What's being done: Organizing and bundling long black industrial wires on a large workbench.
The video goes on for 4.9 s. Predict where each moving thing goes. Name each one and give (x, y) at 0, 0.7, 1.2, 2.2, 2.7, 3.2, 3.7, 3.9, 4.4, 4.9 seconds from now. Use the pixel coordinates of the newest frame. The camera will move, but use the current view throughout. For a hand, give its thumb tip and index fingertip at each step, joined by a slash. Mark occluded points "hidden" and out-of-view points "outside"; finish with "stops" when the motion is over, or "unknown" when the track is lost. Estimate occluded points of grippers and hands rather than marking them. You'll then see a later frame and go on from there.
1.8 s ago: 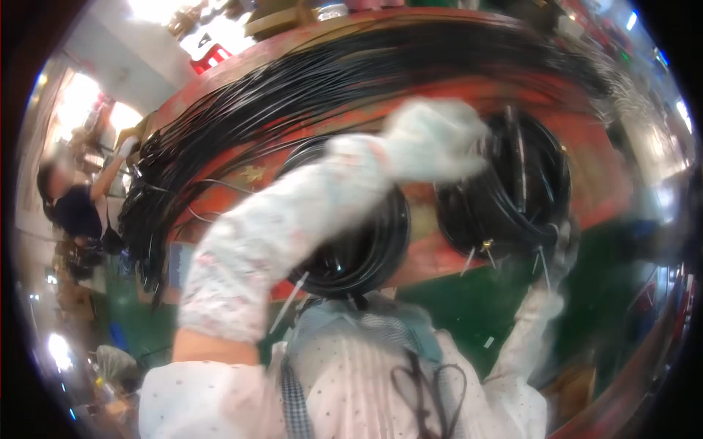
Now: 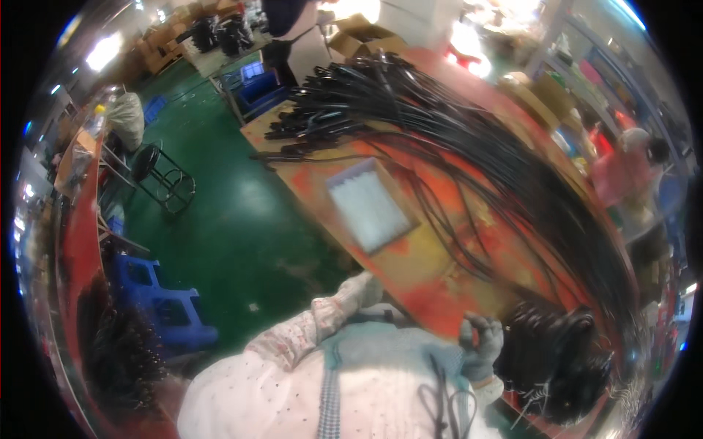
long black cable: hidden hidden (382, 170) (343, 160) (362, 153) (345, 138) (378, 114) (380, 117) (337, 100) (334, 102)
left hand: (352, 273)/(363, 282) (301, 194)/(305, 199) (305, 174)/(305, 169) (328, 188)/(328, 185) (299, 184)/(303, 186) (294, 146)/(296, 152) (265, 27)/(268, 32) (256, 33)/(263, 35) (318, 79)/(302, 88) (284, 58)/(286, 72)
right hand: (462, 323)/(465, 315) (409, 227)/(416, 230) (355, 162)/(362, 167) (328, 162)/(339, 174) (345, 147)/(357, 153) (322, 148)/(334, 154) (442, 172)/(443, 173) (450, 191)/(450, 198) (361, 123)/(364, 113) (355, 137)/(360, 129)

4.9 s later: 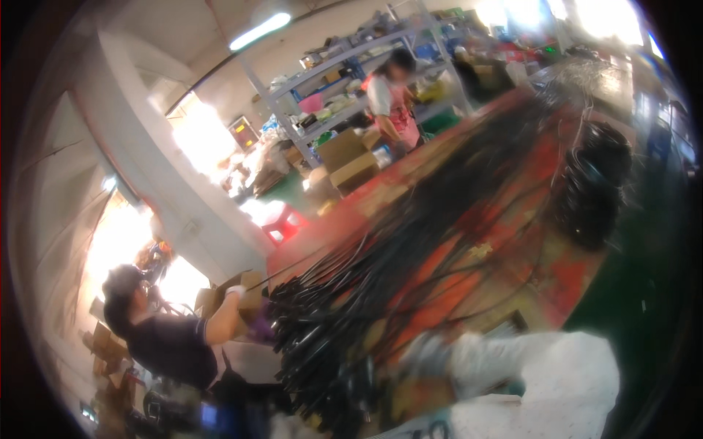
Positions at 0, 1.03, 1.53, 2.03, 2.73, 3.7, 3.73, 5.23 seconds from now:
long black cable: (362, 384) (353, 388) (324, 398) (334, 419) (370, 404) (366, 402) (368, 402) (344, 390)
left hand: (279, 419)/(299, 423) outside (273, 426)/outside (269, 438)/outside (369, 421)/(378, 407) (355, 418)/(369, 421) (357, 420)/(372, 420) (246, 399)/(257, 409)
right hand: (411, 369)/(400, 363) (462, 310)/(465, 308) (407, 337)/(393, 333) (430, 307)/(426, 315) (411, 359)/(418, 357) (417, 356)/(424, 360) (417, 355)/(425, 361) (414, 354)/(416, 351)

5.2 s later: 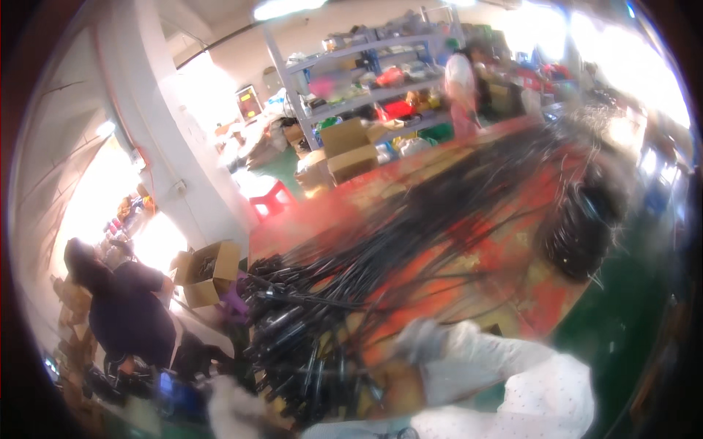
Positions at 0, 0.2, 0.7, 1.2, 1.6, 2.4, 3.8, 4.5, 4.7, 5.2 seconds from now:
long black cable: (319, 379) (338, 390) (265, 389) (324, 387) (287, 410) (369, 399) (377, 377) stops
left hand: (216, 378)/(227, 389) (319, 391)/(338, 393) (225, 398)/(244, 420) (275, 401)/(276, 424) (277, 390)/(294, 392) (348, 392)/(357, 390) (376, 388)/(375, 391) (380, 393)/(382, 392) (384, 390)/(386, 391) (387, 388)/(388, 388)
right hand: (390, 350)/(392, 348) (325, 367)/(316, 361) (439, 326)/(433, 315) (410, 304)/(409, 303) (388, 392)/(389, 385) (377, 397)/(367, 392) (431, 379)/(427, 374) (415, 402)/(411, 396) (407, 397)/(401, 387) (402, 397)/(397, 386)

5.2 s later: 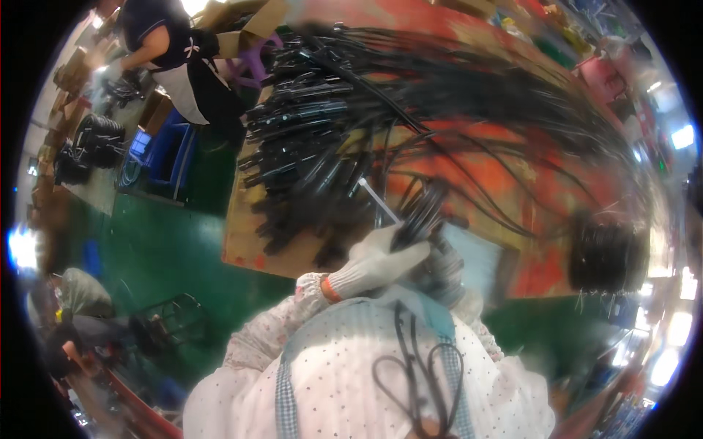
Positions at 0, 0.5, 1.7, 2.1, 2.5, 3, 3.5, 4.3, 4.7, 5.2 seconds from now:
long black cable: (420, 217) (424, 213) (426, 214) (421, 206) (429, 214) (426, 206) (435, 202) (431, 210) (425, 199) (400, 232)
white zip tie: (379, 201) (387, 194) (405, 206) hidden hidden hidden hidden hidden hidden hidden
left hand: (424, 246)/(414, 243) (427, 243)/(417, 236) (439, 248)/(434, 234) (426, 234)/(416, 196) (426, 244)/(423, 203) (410, 245)/(408, 202) (405, 244)/(397, 206) (403, 250)/(389, 190) (399, 234)/(403, 201) (400, 244)/(395, 247)
right hand: (411, 258)/(415, 243) (429, 262)/(432, 252) (457, 257)/(447, 247) (438, 222)/(454, 193) (426, 236)/(425, 202) (415, 229)/(414, 196) (400, 230)/(400, 221) (449, 224)/(438, 225) (405, 233)/(390, 230) (390, 266)/(376, 267)

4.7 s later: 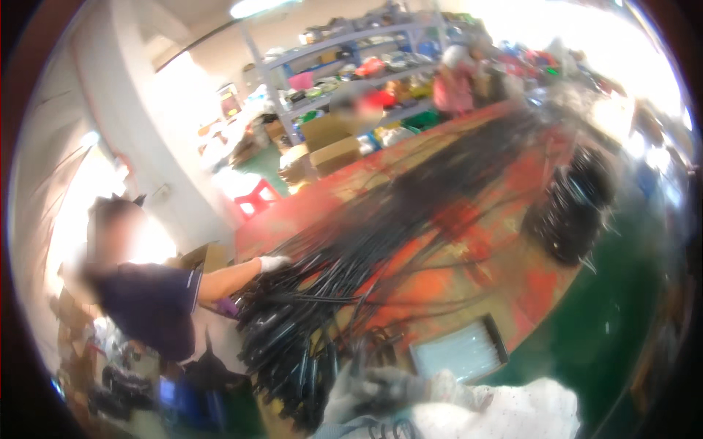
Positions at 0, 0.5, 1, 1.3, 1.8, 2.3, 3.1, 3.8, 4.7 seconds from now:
long black cable: (371, 357) (374, 382) (381, 433) outside (428, 420) (468, 385) (556, 300) (592, 208) (565, 196)
left hand: (367, 389)/(363, 365) (376, 393)/(382, 395) outside/(375, 436) outside outside/(457, 433) (524, 404)/(527, 406) (563, 297)/(544, 291) (594, 227)/(584, 220) (580, 197)/(565, 182)
right hand: (369, 386)/(359, 389) (376, 411)/(370, 415) outside outside (448, 424)/(457, 433) (533, 377)/(520, 380) (591, 281)/(584, 281) (612, 171)/(603, 163) (562, 178)/(557, 175)

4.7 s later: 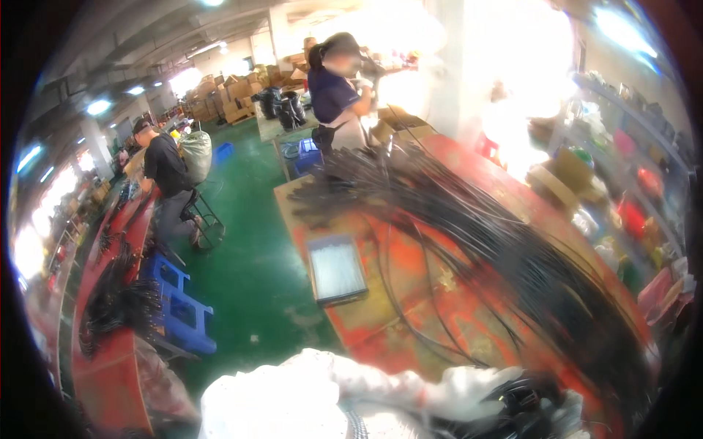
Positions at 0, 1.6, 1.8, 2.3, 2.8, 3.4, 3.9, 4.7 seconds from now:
long black cable: (516, 408) hidden outside stops
black cable with clamp: (387, 280) (387, 280) (387, 280) (387, 280) (384, 229) (362, 193) (337, 178) (363, 194)
left hand: (495, 402)/(519, 369) (255, 290)/(261, 292) (245, 290)/(249, 294) (241, 262)/(245, 265) (289, 217)/(293, 222) (339, 224)/(337, 222) (328, 192)/(335, 192) (327, 200)/(324, 206)
right hand: (543, 398)/(550, 396) (401, 318)/(412, 305) (362, 297)/(375, 293) (402, 263)/(411, 268) (364, 234)/(374, 232) (329, 185)/(335, 191) (328, 147)/(332, 153) (337, 182)/(345, 180)

